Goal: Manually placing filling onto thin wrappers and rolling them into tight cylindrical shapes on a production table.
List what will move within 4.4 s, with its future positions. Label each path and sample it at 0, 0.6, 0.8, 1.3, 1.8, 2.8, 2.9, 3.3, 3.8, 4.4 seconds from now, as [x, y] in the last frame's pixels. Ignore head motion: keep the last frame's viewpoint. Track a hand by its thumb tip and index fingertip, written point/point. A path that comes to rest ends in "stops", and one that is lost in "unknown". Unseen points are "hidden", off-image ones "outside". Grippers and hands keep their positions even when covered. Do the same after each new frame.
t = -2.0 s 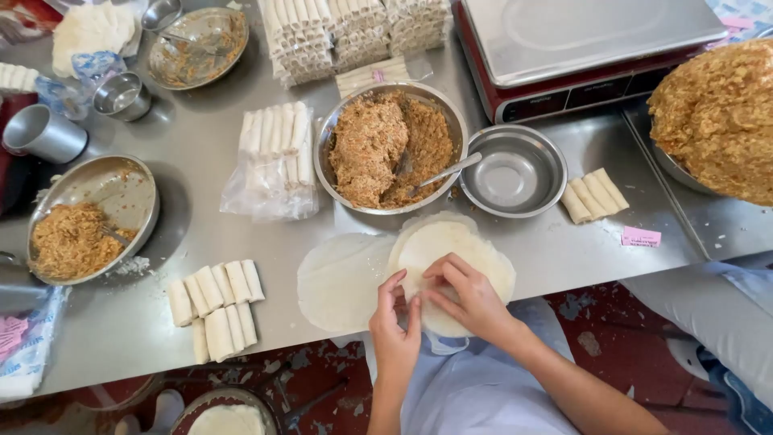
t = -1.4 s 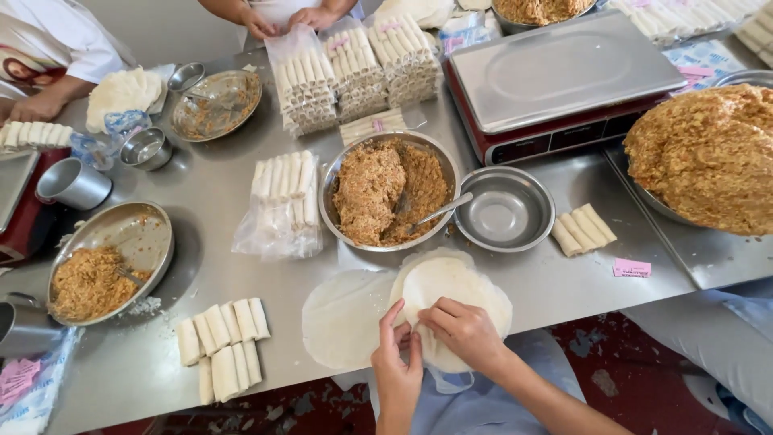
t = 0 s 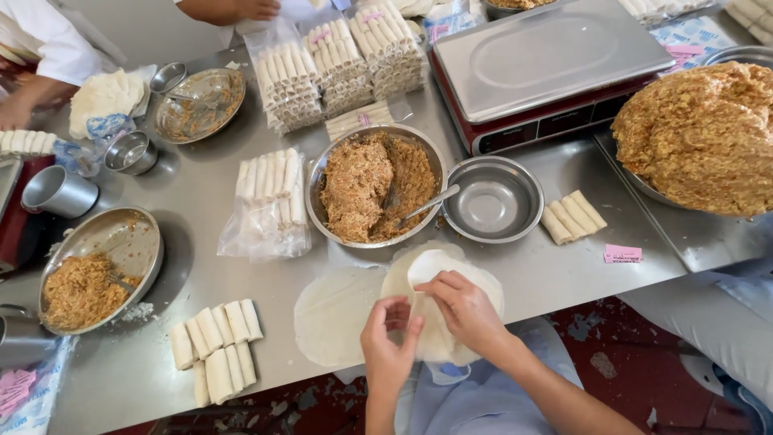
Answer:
thin round wrapper: [440, 308] [437, 321] [442, 309] [440, 318] [438, 310] [440, 311] [441, 311] [443, 317] [592, 276] [436, 311]
left hand: [421, 315]/[409, 302] [398, 321]/[404, 328] [429, 316]/[407, 291] [408, 314]/[418, 305] [407, 294]/[412, 294] [416, 293]/[418, 281] [420, 295]/[422, 284] [430, 291]/[420, 279] [412, 265]/[411, 269] [419, 311]/[429, 293]
right hand: [433, 292]/[418, 289] [439, 285]/[428, 284] [438, 305]/[411, 300] [439, 287]/[428, 282] [442, 281]/[448, 286] [443, 274]/[446, 272] [426, 293]/[439, 269] [440, 286]/[438, 286] [629, 257]/[624, 265] [463, 312]/[443, 291]

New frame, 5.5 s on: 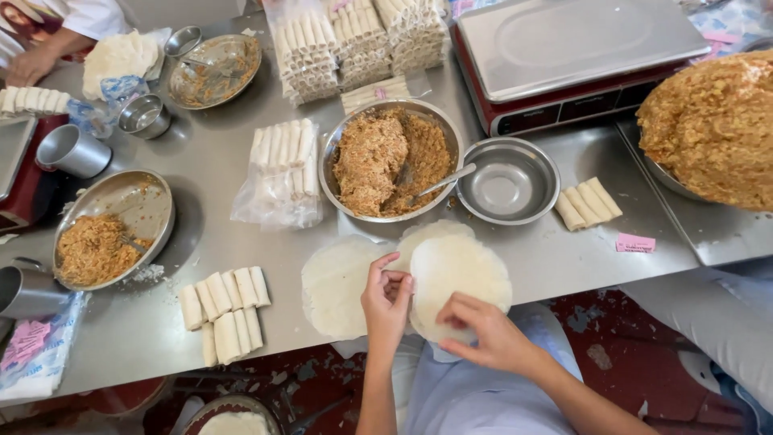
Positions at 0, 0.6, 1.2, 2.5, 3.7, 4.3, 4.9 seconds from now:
thin round wrapper: [459, 284] [458, 290] [453, 297] [461, 286] [633, 249] [558, 265] [351, 284]
stack of round wrappers: [454, 280] [454, 280] [438, 270] [451, 272] [456, 271] [448, 266] [448, 266]
left hand: [409, 276]/[399, 258] [425, 281]/[419, 269] [413, 289]/[421, 294] [426, 280]/[437, 267] [415, 255]/[417, 266] [311, 278]/[305, 265] [326, 282]/[322, 267]
right hand: [439, 341]/[442, 328] [445, 284]/[447, 291] [457, 267]/[442, 260] [492, 258]/[474, 255] [658, 226]/[645, 225] [572, 255]/[558, 237] [387, 298]/[370, 263]

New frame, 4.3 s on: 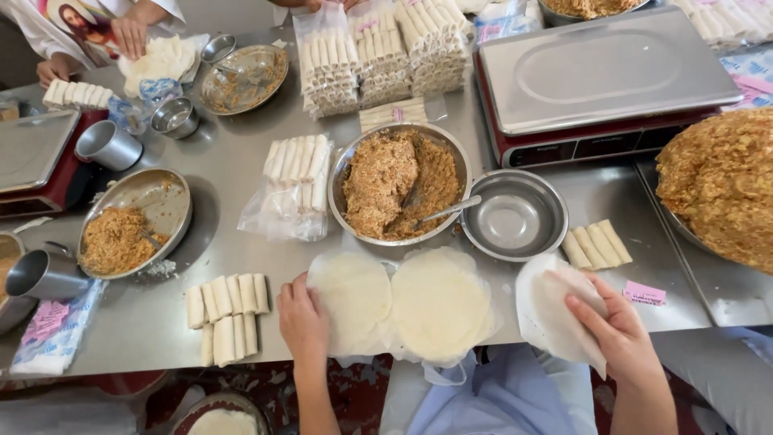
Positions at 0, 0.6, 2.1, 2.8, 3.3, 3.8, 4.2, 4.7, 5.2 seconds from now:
thin round wrapper: [556, 308] [344, 295] [246, 376] [287, 313] [353, 303] [316, 300] stops
stack of round wrappers: [441, 304] [441, 304] [334, 316] [328, 310] [319, 303] stops
thin round wrapper: hidden hidden [439, 290] [439, 290] [438, 292] [428, 287] [422, 298] [423, 303] [426, 304]
left hand: [311, 291]/[307, 276] [323, 298]/[323, 281] [246, 386]/[258, 366] [255, 316]/[265, 294] [356, 277]/[336, 266] [393, 317]/[386, 289] [386, 324]/[380, 305] [391, 329]/[383, 311] [389, 331]/[387, 310]
right hand: [571, 299]/[560, 278] [379, 322]/[366, 286] [342, 285]/[345, 276] [341, 277]/[334, 263] [426, 346]/[416, 333] [420, 323]/[415, 313] [406, 334]/[399, 332] [397, 336]/[392, 333] [400, 327]/[399, 312]

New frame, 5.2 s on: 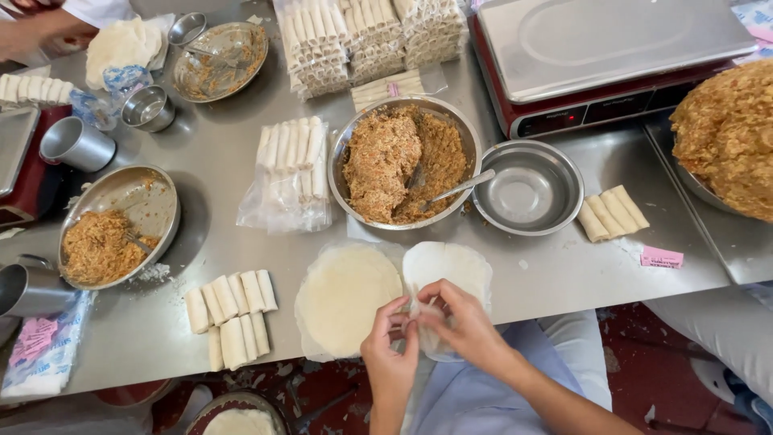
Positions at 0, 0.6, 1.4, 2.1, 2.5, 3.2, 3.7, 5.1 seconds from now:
thin round wrapper: [447, 290] [444, 302] [548, 289] [357, 300] stops
thin translucent wrapper: hidden hidden [418, 295] [456, 304] [463, 296] [459, 290] [459, 292] [477, 307]
left hand: [411, 322]/[407, 300] [406, 287]/[405, 277] [372, 278]/[375, 287] [442, 311]/[440, 288] [408, 304]/[409, 278] [446, 345]/[412, 309] [439, 342]/[402, 309] [442, 323]/[440, 304]
right hand: [422, 317]/[420, 301] [466, 283]/[448, 278] [587, 263]/[588, 265] [471, 283]/[462, 251] [498, 266]/[493, 250] [485, 323]/[482, 302] [453, 343]/[448, 338] [450, 314]/[448, 304]

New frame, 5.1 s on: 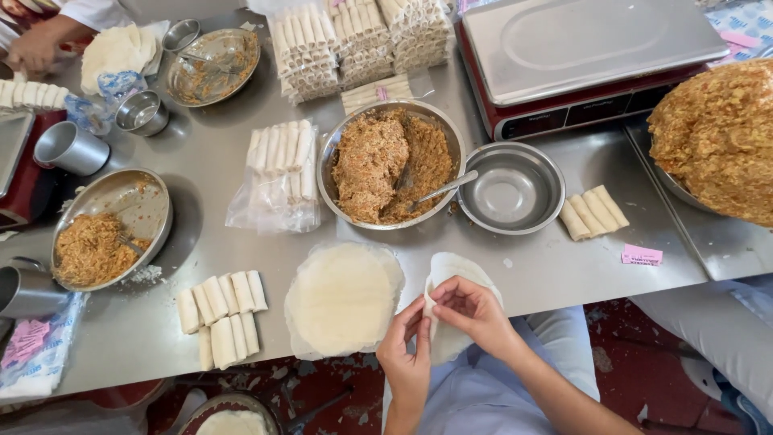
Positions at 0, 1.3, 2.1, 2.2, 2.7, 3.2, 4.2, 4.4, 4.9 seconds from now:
thin translucent wrapper: [459, 302] [459, 305] [456, 304] [456, 300] [461, 303] [460, 284] [454, 299] [454, 302] [450, 296]
left hand: [425, 318]/[423, 300] [419, 312]/[418, 296] [403, 313]/[406, 316] [409, 313]/[411, 318] [415, 306]/[446, 285] [414, 301]/[404, 274] [427, 286]/[433, 279] [421, 291]/[429, 293] [428, 279]/[429, 274]
right hand: [434, 310]/[432, 300] [422, 307]/[425, 293] [423, 303]/[425, 300] [410, 313]/[415, 301] [431, 308]/[437, 312] [448, 296]/[434, 297] [456, 276]/[454, 272] [459, 267]/[455, 267] [459, 268]/[461, 273]

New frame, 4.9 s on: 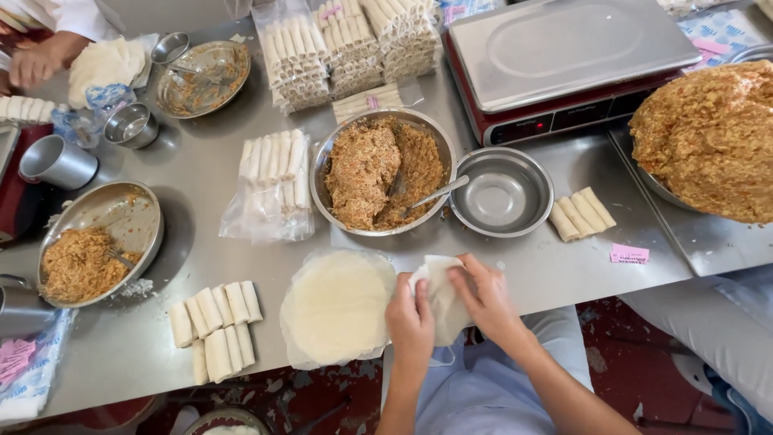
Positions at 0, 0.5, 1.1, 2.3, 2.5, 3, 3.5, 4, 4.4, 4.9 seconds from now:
metal spoon: [436, 193] [436, 193] [436, 193] [436, 193] [436, 193] [436, 193] [417, 187] [414, 178] [434, 226] [469, 284]
thin translucent wrapper: [443, 300] [476, 276] [455, 334] [450, 283] stops
thin round wrapper: hidden [392, 307] [333, 307] stops
left hand: [421, 284]/[422, 279] [343, 296]/[355, 306] [427, 314]/[432, 306] [434, 313]/[428, 293] [429, 296]/[421, 273] [423, 292]/[418, 271] [421, 293]/[418, 274] [420, 293]/[417, 274] [421, 303]/[419, 285] [441, 330]/[443, 323]
right hand: [451, 272]/[454, 277] [503, 245]/[502, 252] [482, 294]/[467, 294] [476, 238]/[485, 218] [436, 271]/[426, 244] [436, 263]/[430, 247] [450, 180]/[436, 172] [435, 185]/[444, 184] [451, 215]/[461, 216] [491, 278]/[499, 279]

